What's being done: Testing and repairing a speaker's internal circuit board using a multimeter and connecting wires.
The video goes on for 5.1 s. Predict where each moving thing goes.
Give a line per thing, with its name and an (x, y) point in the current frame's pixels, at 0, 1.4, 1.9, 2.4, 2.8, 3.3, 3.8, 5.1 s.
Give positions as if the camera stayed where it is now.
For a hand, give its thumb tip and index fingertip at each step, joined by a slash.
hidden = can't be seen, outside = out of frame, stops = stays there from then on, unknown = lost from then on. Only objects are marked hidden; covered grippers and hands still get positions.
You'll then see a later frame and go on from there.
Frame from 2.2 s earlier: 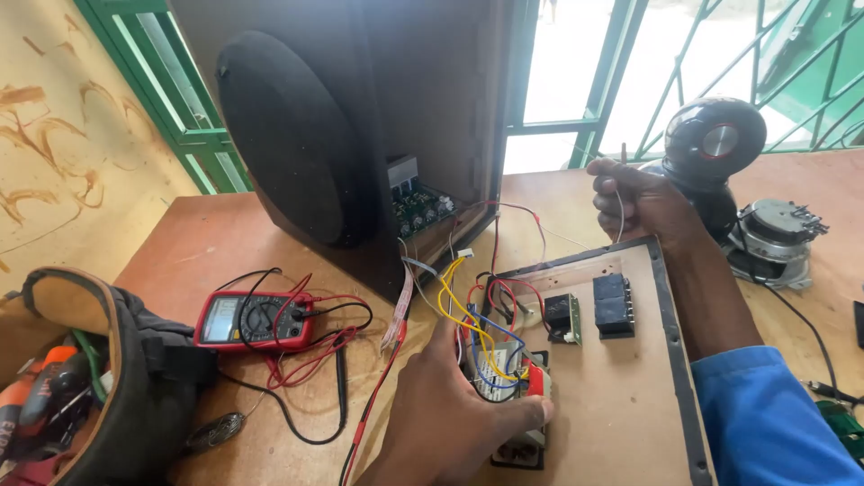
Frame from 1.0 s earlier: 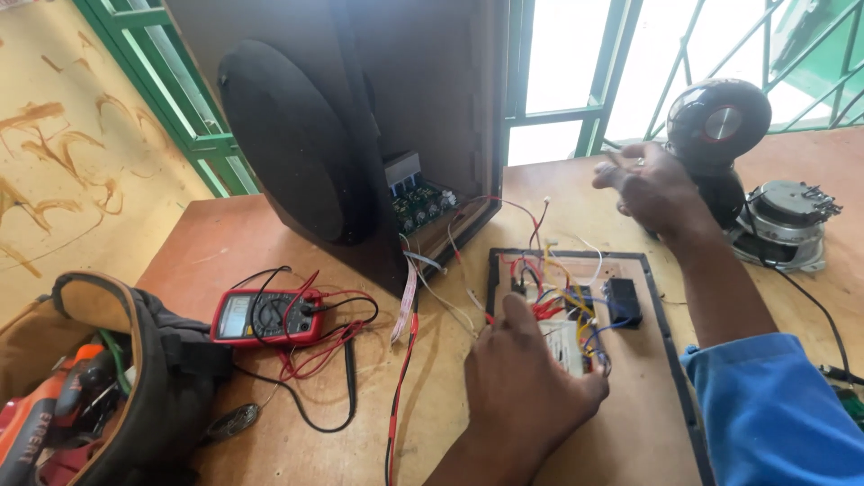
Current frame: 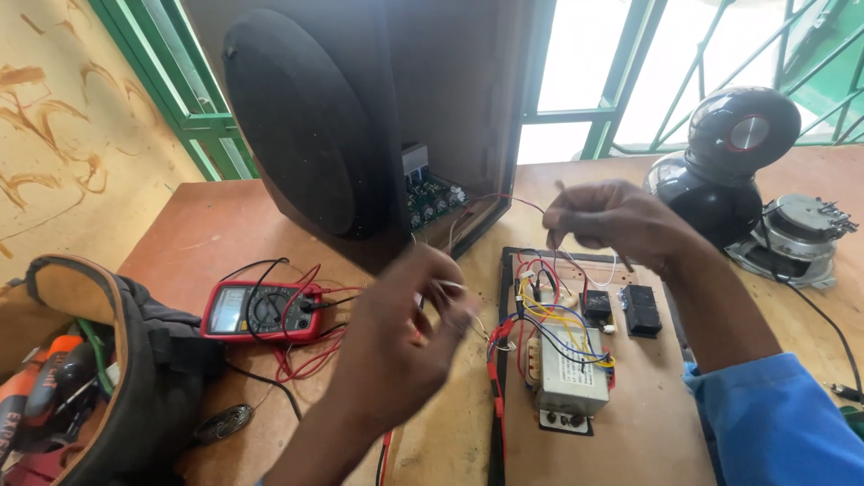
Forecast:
thin copper rod: (581, 209) (636, 197) (615, 172) (621, 175) (632, 167) (617, 180) (623, 174) (568, 210)
yellow transformer wires: (551, 311) (592, 269) (593, 275) (645, 279) (635, 280) (632, 279) (610, 278) (563, 324)
thin white wire: (456, 290) (418, 283) (462, 322) (483, 329) (435, 292) (440, 284) (364, 262) (468, 329)
ribbon cable with white connector: (421, 299) (421, 299) (421, 299) (421, 299) (421, 299) (421, 299) (421, 299) (436, 285)
left hand: (470, 299)/(459, 301) (428, 333)/(429, 316) (494, 273)/(481, 239) (531, 373)/(518, 331) (459, 316)/(458, 345) (459, 310)/(486, 312) (389, 251)/(430, 270) (443, 291)/(435, 272)
right hand: (553, 220)/(550, 240) (586, 188)/(589, 223) (579, 196)/(578, 199) (602, 196)/(587, 209) (620, 190)/(620, 207) (601, 199)/(606, 219) (603, 195)/(615, 218) (563, 217)/(567, 239)

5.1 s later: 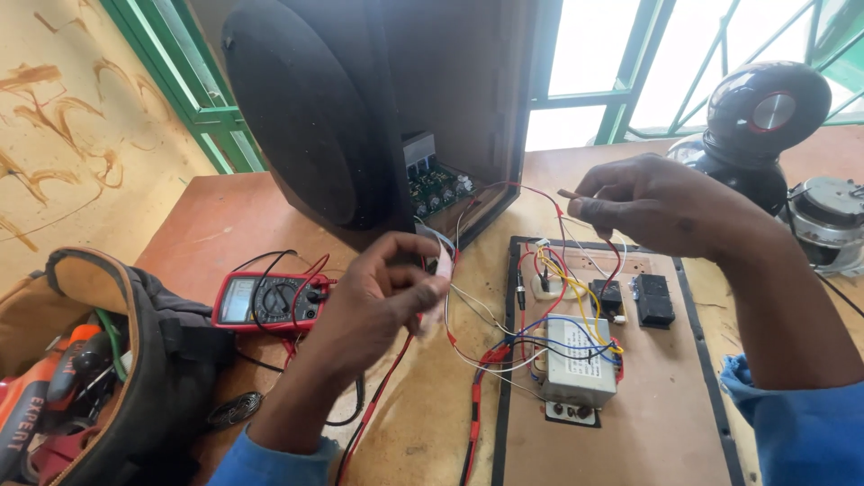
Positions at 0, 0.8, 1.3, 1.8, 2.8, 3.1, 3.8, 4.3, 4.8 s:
thin copper rod: (578, 198) (507, 249) (515, 240) (499, 234) (511, 216) (507, 224) (497, 227) (495, 224) (494, 235)
ribbon cable with white connector: (439, 277) (473, 258) (489, 266) (461, 260) (458, 265) (457, 267) (435, 264) (431, 260) (443, 256)
left hand: (446, 283)/(439, 263) (466, 265)/(467, 265) (488, 281)/(485, 291) (474, 266)/(465, 277) (455, 261)/(461, 268) (477, 280)/(472, 282) (445, 262)/(442, 278) stops
right hand: (572, 205)/(577, 228) (503, 288)/(567, 289) (520, 259)/(524, 288) (491, 272)/(483, 274) (484, 239)/(508, 277) (473, 235)/(490, 291) (457, 269)/(465, 284) (449, 263)/(450, 260) (468, 256)/(507, 268)

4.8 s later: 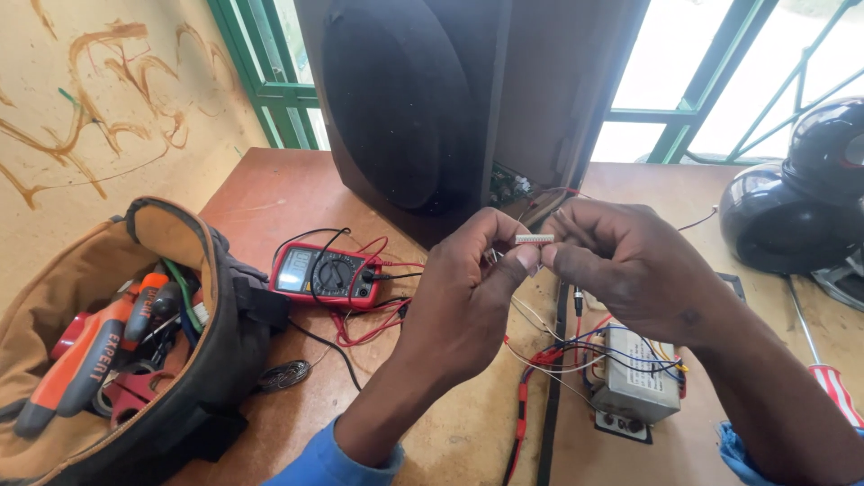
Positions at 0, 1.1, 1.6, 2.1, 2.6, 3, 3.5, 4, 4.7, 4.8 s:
thin copper rod: (578, 234) (598, 232) (591, 265) (590, 243) (625, 279) (733, 297) outside (696, 371) (716, 408) (716, 408)
ribbon cable with white connector: (533, 246) (539, 253) (535, 237) (539, 216) (521, 247) (553, 230) (598, 250) (502, 231) (495, 264) (495, 264)
left hand: (533, 250)/(527, 264) (562, 279)/(535, 261) (512, 237)/(516, 211) (535, 223)/(523, 235) (521, 236)/(536, 234) (575, 236)/(580, 240) (627, 255)/(628, 274) (618, 280)/(620, 283) outside outside
right hand: (546, 251)/(587, 267) (557, 255)/(554, 271) (556, 254)/(550, 264) (560, 233)/(555, 234) (580, 256)/(570, 255) (639, 228)/(604, 214) outside (717, 279)/(725, 318) outside outside

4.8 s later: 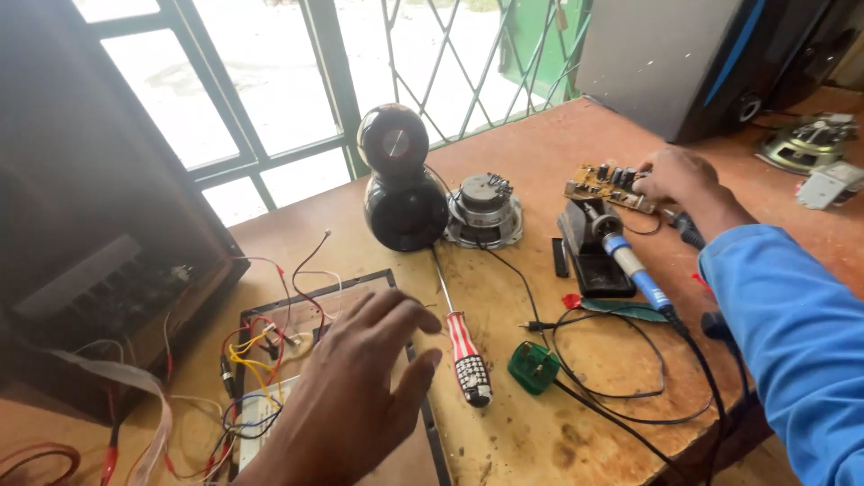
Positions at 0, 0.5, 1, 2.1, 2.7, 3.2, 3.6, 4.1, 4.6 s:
ribbon cable with white connector: (146, 385) (146, 385) hidden (171, 401) (123, 405) (176, 345) (202, 347) (215, 334) (221, 348)
green and tan circuit board: (614, 186) (636, 33) (145, 296) (258, 260) (191, 273) (218, 284) (163, 338) (188, 327) (172, 337)
left hand: (436, 348)/(439, 341) (267, 420)/(273, 396) (40, 450)/(79, 358) outside/(117, 483) outside/(46, 451) outside/(45, 386) (34, 409)/(85, 394) (77, 381)/(100, 384) (87, 390)/(110, 393)
right hand: (637, 188)/(636, 177) (675, 59)/(698, 34) (242, 305)/(230, 272) (258, 244)/(273, 234) (196, 278)/(211, 250) (217, 351)/(204, 300) (169, 383)/(186, 322) (207, 366)/(200, 333) (180, 371)/(181, 336)

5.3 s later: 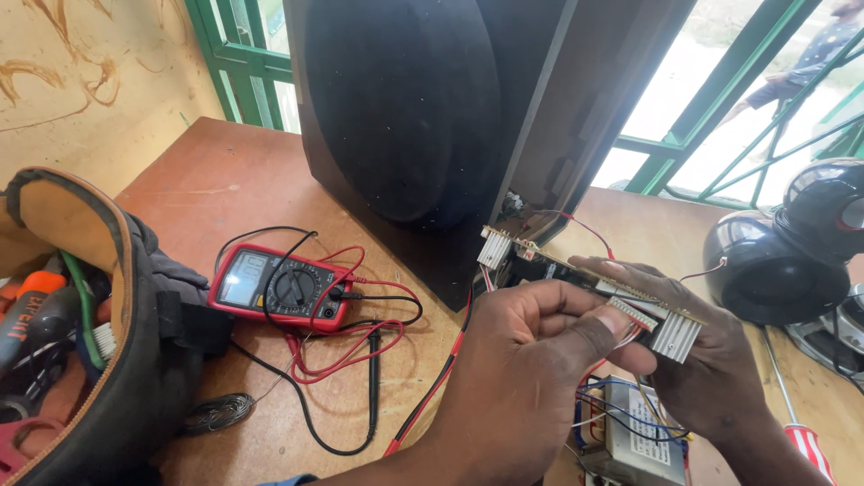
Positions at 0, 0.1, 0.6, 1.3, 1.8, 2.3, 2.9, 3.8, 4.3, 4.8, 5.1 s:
ribbon cable with white connector: (630, 319) (632, 318) (635, 322) (645, 335) (645, 333) (651, 314) (666, 340) hidden hidden hidden hidden
green and tan circuit board: (591, 283) (592, 283) (597, 282) (608, 291) (610, 286) (607, 275) (623, 265) (653, 257) (657, 262) (647, 270) (647, 272)
left hand: (626, 313)/(642, 327) (626, 315)/(642, 328) (628, 319)/(640, 334) (640, 328)/(647, 347) (639, 323)/(647, 342) (650, 318)/(650, 319) (676, 332)/(690, 321) (691, 360)/(698, 349) (700, 364)/(702, 343) (696, 367)/(703, 355) (698, 372)/(705, 352)
right hand: (604, 346)/(599, 267) (611, 347)/(597, 265) (615, 346)/(611, 268) (622, 334)/(620, 282) (628, 333)/(627, 276) (665, 374)/(678, 279) (696, 384)/(716, 311) (717, 416)/(768, 377) (730, 419)/(768, 384) (789, 454)/(750, 373) (779, 480)/(763, 383)

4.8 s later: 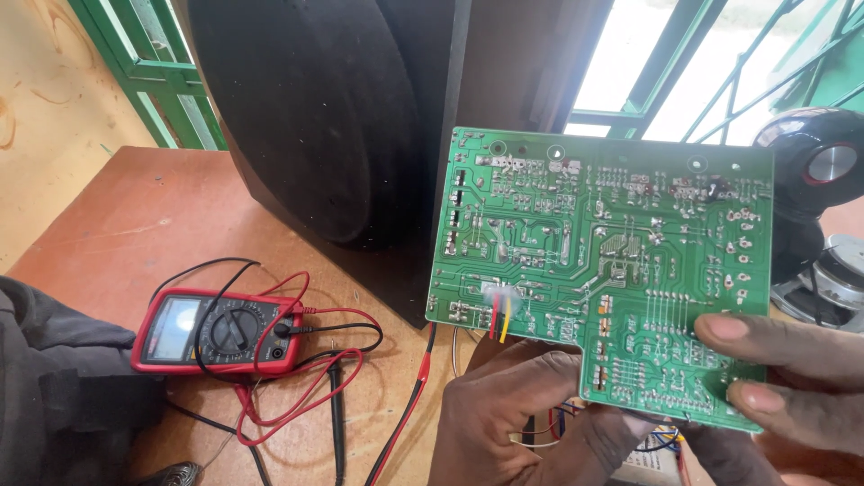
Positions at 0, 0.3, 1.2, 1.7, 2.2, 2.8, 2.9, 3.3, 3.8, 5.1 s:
green and tan circuit board: (603, 267) (604, 270) (622, 271) (622, 271) (630, 272) (624, 273) (626, 273) (600, 294) (620, 267) (634, 266)
left hand: (654, 405)/(665, 379) (657, 413)/(666, 376) (662, 405)/(664, 364) (657, 406)/(662, 365) (652, 406)/(661, 365) (653, 407)/(657, 363) (650, 406)/(656, 368) (648, 400)/(653, 378) (647, 406)/(653, 374) (638, 416)/(667, 383)
right hand: (778, 442)/(728, 361) (771, 473)/(743, 372) unknown

